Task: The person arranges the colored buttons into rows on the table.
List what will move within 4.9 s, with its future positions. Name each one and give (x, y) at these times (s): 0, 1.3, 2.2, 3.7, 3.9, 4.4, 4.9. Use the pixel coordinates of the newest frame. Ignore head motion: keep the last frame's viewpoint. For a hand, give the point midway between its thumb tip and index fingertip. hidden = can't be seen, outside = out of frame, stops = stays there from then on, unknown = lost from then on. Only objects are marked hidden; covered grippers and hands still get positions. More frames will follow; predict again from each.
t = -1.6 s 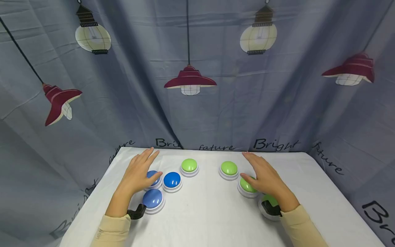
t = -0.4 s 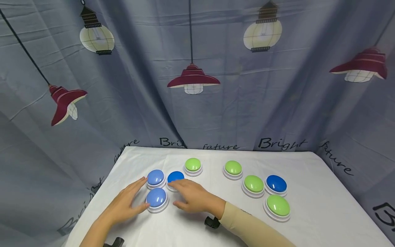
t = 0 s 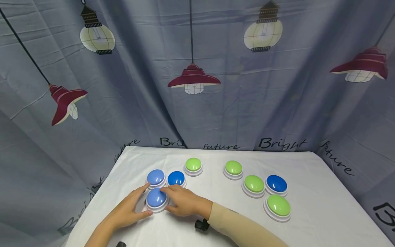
light blue button: (157, 200) (163, 218) (165, 241) stops
left hand: (155, 196) (164, 218) (169, 242) (167, 192) (170, 185) (177, 180) (180, 181)
right hand: (167, 199) (172, 216) (176, 241) (188, 187) (188, 181) (185, 179) (184, 181)

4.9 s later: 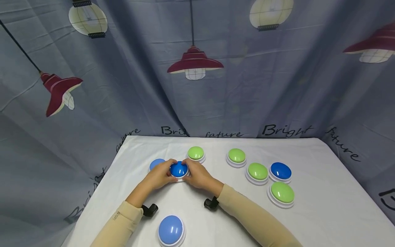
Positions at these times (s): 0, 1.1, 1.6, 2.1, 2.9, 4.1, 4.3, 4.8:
dark blue button: (179, 171) (174, 190) (175, 197) (175, 201) stops
left hand: (183, 171) (178, 192) (178, 199) (178, 203) (174, 199) (156, 168) (159, 168) (163, 169)
right hand: (187, 171) (182, 192) (184, 198) (184, 202) (182, 196) (171, 169) stops

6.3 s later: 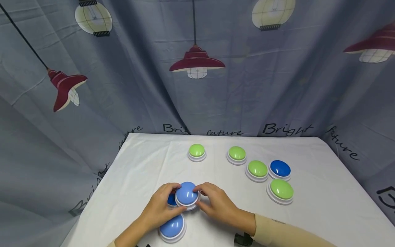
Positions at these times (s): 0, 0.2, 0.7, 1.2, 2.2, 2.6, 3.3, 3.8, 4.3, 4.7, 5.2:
light blue button: (187, 195) (190, 201) (198, 214) (199, 219) (200, 228) stops
left hand: (189, 198) (192, 203) (199, 216) (201, 223) (202, 232) (203, 230) (198, 205) (196, 176) (194, 158) (194, 153) (199, 152)
right hand: (200, 198) (204, 204) (210, 217) (211, 222) (212, 232) (212, 232) (213, 205) (212, 179) (210, 164) (208, 157) (206, 153)

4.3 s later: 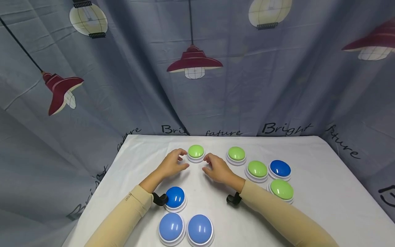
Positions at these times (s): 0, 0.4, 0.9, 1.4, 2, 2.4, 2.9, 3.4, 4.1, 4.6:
green button: (196, 153) (196, 153) (195, 152) (195, 154) (195, 163) (196, 170) (198, 179) (199, 187) (199, 193) (199, 195)
left hand: (193, 159) (193, 154) (198, 153) (198, 153) (198, 163) (199, 171) (201, 180) (203, 188) (203, 194) (203, 196)
right hand: (209, 165) (208, 158) (206, 154) (205, 155) (204, 164) (205, 172) (207, 182) (208, 190) (208, 196) (208, 198)

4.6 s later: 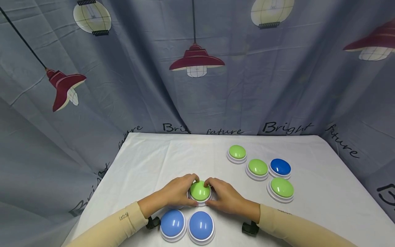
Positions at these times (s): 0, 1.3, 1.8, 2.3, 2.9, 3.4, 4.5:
left hand: (204, 194) (214, 176) (226, 166) (231, 157) (238, 154) (239, 153) (235, 161)
right hand: (209, 195) (223, 175) (234, 165) (242, 159) (248, 157) (246, 156) (241, 163)

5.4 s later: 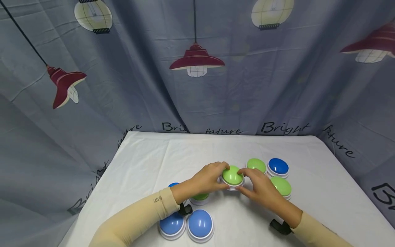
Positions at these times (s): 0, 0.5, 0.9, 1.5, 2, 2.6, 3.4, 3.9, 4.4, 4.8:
green button: (233, 177) (233, 188) (232, 199) (232, 214) (231, 223) (230, 226) stops
left hand: (234, 179) (235, 189) (234, 201) (233, 215) (233, 223) (232, 225) (228, 217) (244, 191) (245, 171) (247, 165)
right hand: (242, 181) (242, 192) (242, 205) (242, 219) (241, 228) (239, 231) (242, 206) (249, 185) (260, 173) (267, 169)

